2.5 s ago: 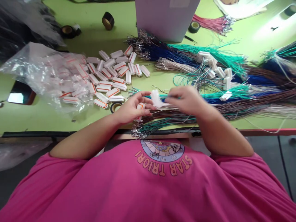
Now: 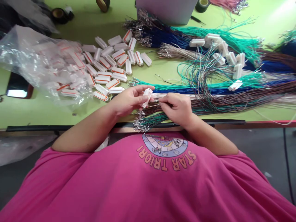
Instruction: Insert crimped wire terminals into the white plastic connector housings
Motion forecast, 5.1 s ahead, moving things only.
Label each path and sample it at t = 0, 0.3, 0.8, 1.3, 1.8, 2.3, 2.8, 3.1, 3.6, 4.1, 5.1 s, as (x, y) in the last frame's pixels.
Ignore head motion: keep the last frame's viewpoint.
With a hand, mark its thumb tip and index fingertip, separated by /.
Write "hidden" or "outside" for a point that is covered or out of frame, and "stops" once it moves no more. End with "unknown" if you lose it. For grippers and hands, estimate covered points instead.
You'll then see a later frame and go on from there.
white plastic connector housing: (147, 97) (149, 97) (150, 101) (145, 105) (146, 105) (149, 103) (149, 105) (148, 107) (146, 108) (148, 106) (150, 107)
left hand: (152, 97)/(154, 89) (151, 104)/(156, 88) (153, 109)/(155, 94) (148, 115)/(152, 102) (148, 113)/(153, 101) (150, 110)/(154, 93) (153, 114)/(154, 100) (152, 116)/(153, 103) (149, 117)/(152, 106) (151, 113)/(155, 102) (155, 112)/(152, 102)
right hand: (162, 101)/(159, 106) (161, 103)/(161, 111) (155, 106)/(155, 111) (160, 109)/(160, 112) (172, 100)/(164, 98) (161, 105)/(158, 108) (159, 108)/(156, 111) (156, 108)/(154, 111) (163, 102)/(162, 103) (158, 107)/(154, 111) (155, 103)/(155, 108)

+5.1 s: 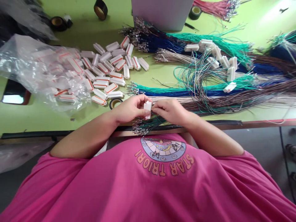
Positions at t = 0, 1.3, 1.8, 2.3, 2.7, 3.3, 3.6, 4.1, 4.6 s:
white plastic connector housing: (148, 110) (147, 103) (146, 102) (145, 104) (145, 106) (145, 105) (147, 104) (146, 103) (148, 106)
left hand: (153, 115)/(150, 105) (152, 106)/(152, 95) (152, 106)/(151, 95) (151, 108)/(149, 98) (150, 111)/(149, 101) (153, 109)/(150, 100) (153, 107)/(152, 98) (152, 106)/(151, 97) (152, 109)/(153, 99)
right hand: (153, 106)/(153, 110) (157, 99)/(155, 102) (160, 101)/(157, 104) (158, 92)/(157, 95) (164, 89)/(161, 91) (163, 92)/(159, 89) (159, 99)/(154, 102) (159, 99)/(157, 101) (155, 103)/(156, 109)

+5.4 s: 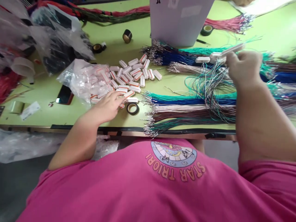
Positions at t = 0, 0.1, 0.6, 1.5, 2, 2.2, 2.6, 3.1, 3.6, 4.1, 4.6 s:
white plastic connector housing: (233, 50) (211, 64) (208, 65) stops
white plastic connector housing: (123, 101) (123, 102) (123, 103) (157, 99) (156, 102) (155, 100) (158, 99) (161, 103) (158, 103) (160, 108) (154, 104)
white plastic connector housing: hidden hidden hidden (150, 104) (150, 104) (148, 103) (149, 109) (149, 114) (150, 111) (153, 110) (147, 107)
left hand: (118, 107)/(128, 98) (119, 107)/(127, 99) (121, 108)/(125, 102) (160, 102)/(161, 92) (160, 108)/(161, 96) (159, 105)/(156, 97) (158, 102)/(155, 94) (160, 108)/(158, 107) (162, 111)/(159, 98) (164, 118)/(164, 102) (156, 110)/(161, 97)
right hand: (189, 91)/(186, 90) (192, 85)/(186, 85) (172, 122)/(171, 124) (171, 125)/(166, 128) (165, 112)/(161, 113) (167, 107)/(165, 108) (162, 112)/(160, 114) (165, 110)/(164, 113) (167, 107)/(166, 111) (163, 111)/(162, 115) (171, 115)/(171, 118)

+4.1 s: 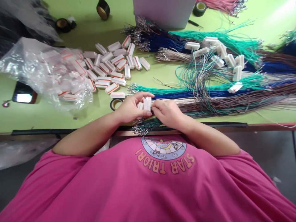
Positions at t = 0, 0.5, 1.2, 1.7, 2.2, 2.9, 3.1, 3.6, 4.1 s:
white plastic connector housing: (148, 105) (141, 100) (142, 104) (144, 105) (145, 105) (147, 109) (142, 106) (142, 107) (145, 102)
white plastic connector housing: (140, 107) (133, 104) (133, 105) (136, 109) (136, 110) (139, 109) (135, 105) (135, 106) (137, 103)
left hand: (153, 115)/(153, 97) (143, 107)/(149, 90) (143, 112)/(149, 97) (148, 110)/(151, 97) (148, 110)/(150, 97) (150, 117)/(151, 104) (146, 115)/(148, 102) (146, 113)/(148, 100) (150, 106)/(150, 93)
right hand: (152, 107)/(152, 111) (162, 111)/(162, 114) (169, 107)/(167, 110) (154, 108)/(150, 111) (155, 109)/(157, 112) (153, 113)/(152, 115) (158, 101)/(157, 104) (164, 98)/(160, 99) (155, 104)/(151, 104)

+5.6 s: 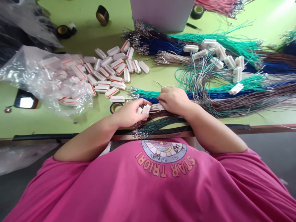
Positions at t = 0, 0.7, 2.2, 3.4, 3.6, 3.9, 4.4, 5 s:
white plastic connector housing: (146, 110) (146, 112) (146, 105) (152, 107) (152, 106) (151, 107) (146, 110) (146, 108)
left hand: (148, 116)/(149, 106) (149, 118)/(151, 108) (151, 109)/(151, 97) (153, 110)/(154, 100) (153, 111)/(153, 100) (155, 112)/(152, 102) (150, 114)/(151, 106) (153, 112)/(151, 102)
right hand: (160, 98)/(160, 101) (162, 98)/(159, 100) (158, 104)/(158, 106) (153, 105)/(153, 110) (153, 105)/(152, 111) (153, 106)/(152, 111) (161, 93)/(159, 95) (161, 97)/(154, 95)

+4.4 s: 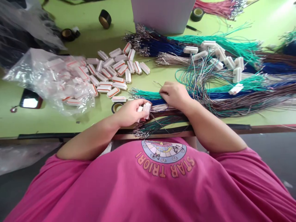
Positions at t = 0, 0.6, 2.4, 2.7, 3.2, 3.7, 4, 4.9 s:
white plastic connector housing: (147, 109) (146, 108) (226, 33) (210, 46) (206, 48) stops
white plastic connector housing: (140, 109) (140, 108) (143, 109) (140, 108) (142, 106) (144, 104) stops
left hand: (151, 114)/(151, 106) (154, 112)/(152, 103) (152, 112)/(153, 100) (150, 106)/(149, 98) (145, 112)/(144, 95) (147, 110)/(148, 98) (148, 106)/(149, 97) (150, 114)/(150, 98)
right hand: (162, 93)/(160, 96) (162, 97)/(154, 95) (221, 48)/(224, 56) (216, 48)/(220, 56) (167, 122)/(167, 125) (153, 121)/(150, 126) (156, 107)/(153, 109) (155, 107)/(155, 114)

